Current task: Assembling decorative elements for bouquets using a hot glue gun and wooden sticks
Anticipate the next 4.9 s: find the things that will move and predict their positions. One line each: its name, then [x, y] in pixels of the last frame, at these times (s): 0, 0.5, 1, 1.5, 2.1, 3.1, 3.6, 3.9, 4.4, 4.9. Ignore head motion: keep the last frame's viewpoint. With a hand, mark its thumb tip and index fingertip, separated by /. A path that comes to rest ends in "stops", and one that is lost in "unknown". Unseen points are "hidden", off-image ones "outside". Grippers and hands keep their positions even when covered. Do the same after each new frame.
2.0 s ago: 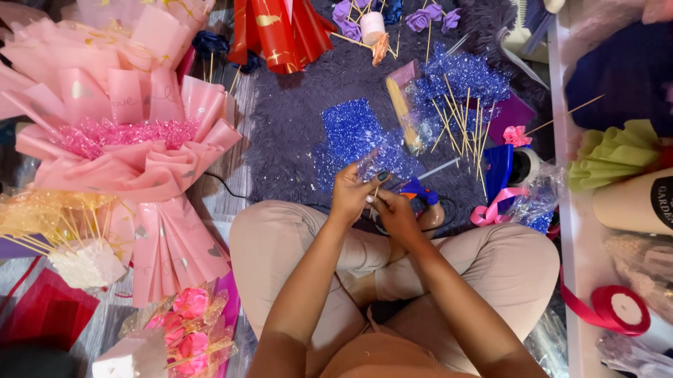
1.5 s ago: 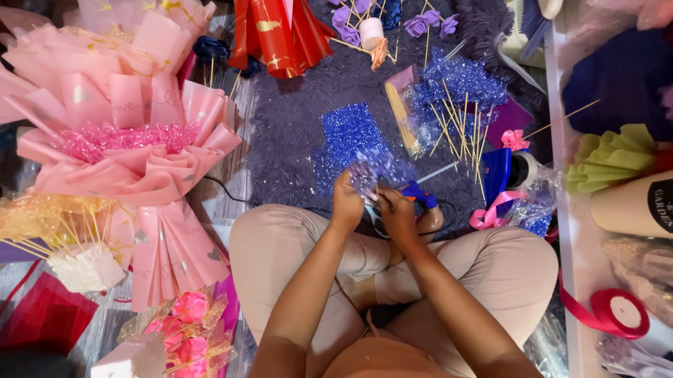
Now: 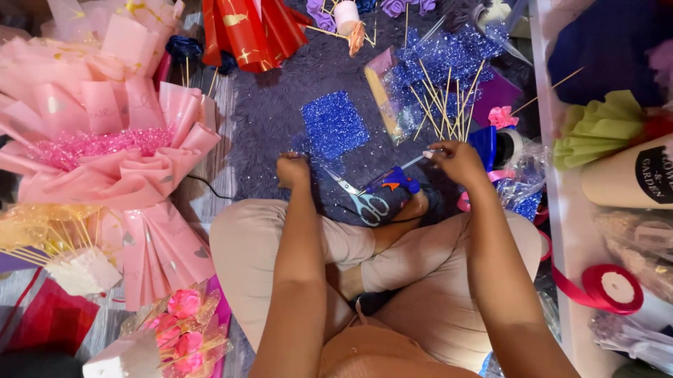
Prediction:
blue glitter mesh piece: [312, 161] [355, 144] [354, 157] [358, 160] [365, 159] [366, 151] [356, 142] [353, 150] stops
thin wooden stick: hidden hidden hidden hidden hidden hidden hidden hidden [432, 152] [434, 201]
left hand: [302, 156]/[294, 156] [338, 144]/[336, 132] [341, 151]/[341, 133] [351, 160]/[361, 145] [354, 177]/[357, 149] [368, 167]/[365, 169] [352, 158]/[351, 158] [358, 164]/[356, 164] [349, 161]/[347, 159] [352, 162]/[350, 161]
right hand: [429, 158]/[427, 148] [403, 158]/[404, 121] [384, 171]/[366, 161] [381, 161]/[395, 162] [385, 157]/[400, 164] [392, 150]/[412, 137] [414, 148]/[412, 143] [410, 144]/[411, 142] [462, 162]/[462, 160] [450, 175]/[453, 168]

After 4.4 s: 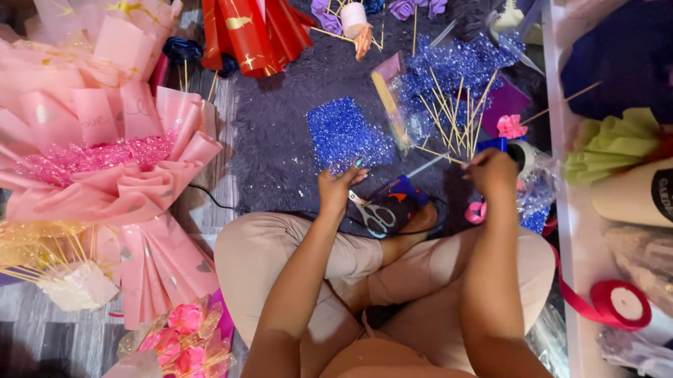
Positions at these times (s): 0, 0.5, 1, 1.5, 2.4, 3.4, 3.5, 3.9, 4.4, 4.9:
blue glitter mesh piece: [361, 149] [362, 151] [362, 161] [369, 154] [366, 153] [367, 150] [367, 150] [368, 152] [361, 152] [348, 143]
blue hot glue gun: [403, 190] [403, 190] [403, 190] [403, 190] [394, 183] [415, 186] [417, 185] [417, 184] [425, 180] [448, 160]
thin wooden stick: [442, 156] [452, 212] [366, 207] [366, 200] [365, 196] [366, 196] [366, 195] [368, 197] [364, 196] [359, 190]
left hand: [359, 165]/[357, 164] [361, 167]/[360, 166] [376, 179]/[370, 177] [377, 173]/[369, 169] [368, 173]/[361, 167] [367, 172]/[361, 165] [368, 173]/[362, 166] [369, 174]/[363, 166] [366, 172]/[359, 165] [355, 163]/[348, 161]
right hand: [473, 167]/[472, 165] [468, 186]/[472, 179] [378, 165]/[382, 162] [367, 210]/[361, 205] [396, 193]/[415, 183] [391, 193]/[405, 189] [395, 193]/[409, 189] [395, 194]/[410, 193] [408, 185]/[427, 186] [423, 184]/[429, 168]

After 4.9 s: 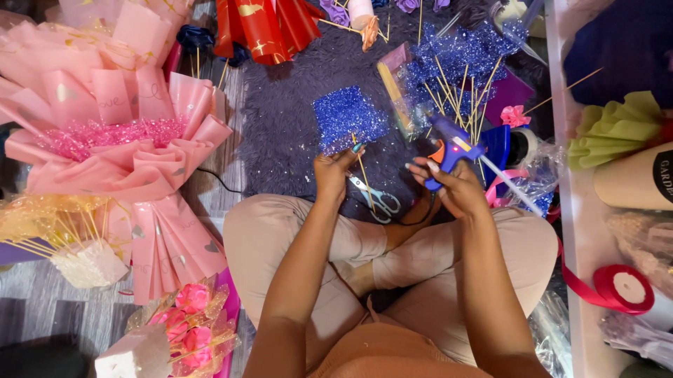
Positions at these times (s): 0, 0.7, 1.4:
blue glitter mesh piece: [354, 127] [363, 127] [376, 139]
blue hot glue gun: [452, 143] [398, 170] [397, 173]
left hand: [361, 147]/[354, 145] [367, 150]/[361, 146] [376, 162]/[371, 154]
right hand: [427, 167]/[433, 152] [410, 176]/[414, 168] [396, 157]/[397, 151]

